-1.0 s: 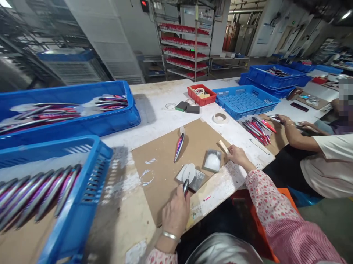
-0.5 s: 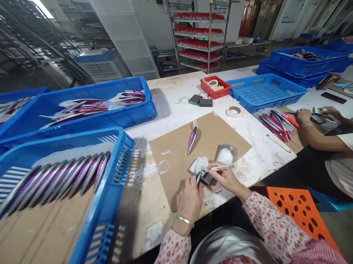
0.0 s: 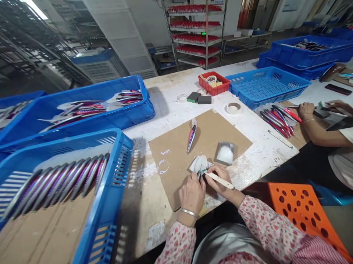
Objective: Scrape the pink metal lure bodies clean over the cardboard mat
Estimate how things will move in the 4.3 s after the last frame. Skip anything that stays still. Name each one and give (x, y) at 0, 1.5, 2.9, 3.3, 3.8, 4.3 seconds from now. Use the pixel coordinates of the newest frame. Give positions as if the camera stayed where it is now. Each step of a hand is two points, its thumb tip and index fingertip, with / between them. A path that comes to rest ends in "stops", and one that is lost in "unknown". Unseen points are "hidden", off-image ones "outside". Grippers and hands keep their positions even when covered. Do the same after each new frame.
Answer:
pink and silver lure with white fin: (199, 176) (199, 176) (197, 176) (194, 184) (181, 184) (182, 183)
cream-handled scraper knife: (219, 180) (218, 188) (223, 183) (227, 179) (223, 172) (227, 171)
left hand: (201, 178)/(197, 180) (199, 179)/(197, 181) (199, 179)/(196, 180) (205, 181)/(201, 180) (182, 183)/(186, 179) (182, 179)/(186, 180)
right hand: (207, 175)/(208, 176) (206, 179)/(209, 182) (210, 177)/(214, 180) (213, 177)/(215, 181) (210, 170)/(214, 172) (211, 169)/(214, 170)

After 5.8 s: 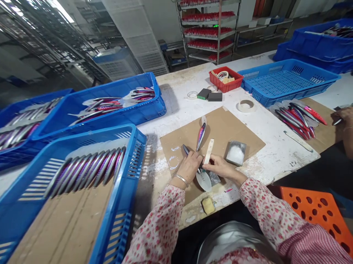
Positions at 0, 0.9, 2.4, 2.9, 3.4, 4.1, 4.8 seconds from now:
cream-handled scraper knife: (208, 153) (207, 152) (208, 152) (215, 156) (218, 164) stops
right hand: (202, 166)/(203, 165) (201, 163)/(204, 166) (201, 161)/(202, 163) (205, 164)/(204, 166) (206, 169)/(206, 169) stops

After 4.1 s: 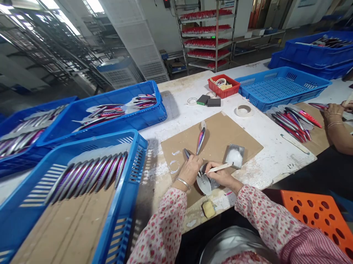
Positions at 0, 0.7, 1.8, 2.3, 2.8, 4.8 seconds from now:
cream-handled scraper knife: (219, 168) (218, 169) (220, 172) (220, 172) (220, 175) (220, 177)

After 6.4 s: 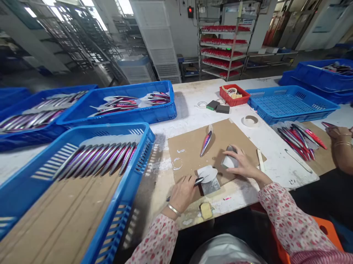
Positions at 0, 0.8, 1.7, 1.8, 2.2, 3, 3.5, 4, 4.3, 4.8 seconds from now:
pink and silver lure with white fin: (194, 183) (194, 187) (194, 187) (194, 186) (194, 186) (194, 185) (204, 184) stops
gray sanding sponge with white patch: (230, 158) (195, 163) (206, 159) (205, 158) (196, 163) (195, 163) (216, 161) (211, 175) (209, 177) (215, 159)
left hand: (193, 186)/(195, 184) (193, 187)/(196, 185) (194, 185)/(197, 186) (194, 186)/(197, 186) (194, 185)/(196, 186) (194, 184)/(196, 184) (204, 189)/(201, 185) stops
right hand: (226, 170)/(223, 154) (196, 168)/(197, 168) (201, 168)/(201, 168) (201, 168)/(201, 168) (199, 167)/(200, 167) (197, 166)/(197, 165) (211, 162)/(210, 159) (210, 164)/(209, 161) (211, 166)/(209, 162) (212, 163)/(210, 160)

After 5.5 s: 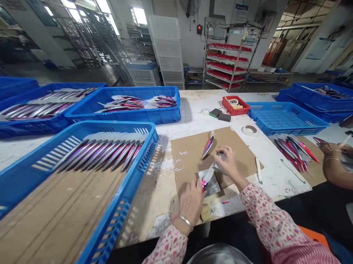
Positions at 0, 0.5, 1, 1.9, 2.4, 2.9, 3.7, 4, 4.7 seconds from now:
gray sanding sponge with white patch: (220, 160) (219, 162) (213, 168) (218, 160) (215, 170) (216, 169) (212, 179) (232, 159) (221, 167)
left hand: (202, 191)/(201, 182) (205, 195)/(207, 184) (207, 195)/(208, 190) (208, 193)/(208, 190) (207, 194)/(208, 189) (208, 193)/(208, 189) (207, 195)/(207, 190) (203, 193)/(207, 181) unknown
right hand: (217, 156)/(217, 153) (216, 159)/(216, 156) (209, 163)/(209, 160) (212, 164)/(211, 160) (213, 167)/(212, 163) (213, 167)/(211, 163) (211, 170)/(210, 167) (226, 156)/(225, 153) (210, 169)/(207, 164)

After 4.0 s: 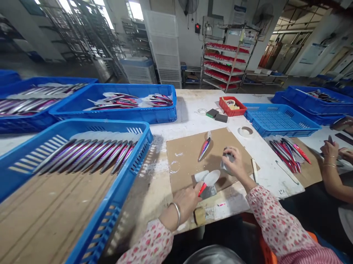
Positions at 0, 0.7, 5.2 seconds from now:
gray sanding sponge with white patch: (228, 161) (217, 168) (231, 170)
right hand: (221, 158)/(221, 155) (206, 171)/(202, 166) (227, 162)/(228, 160)

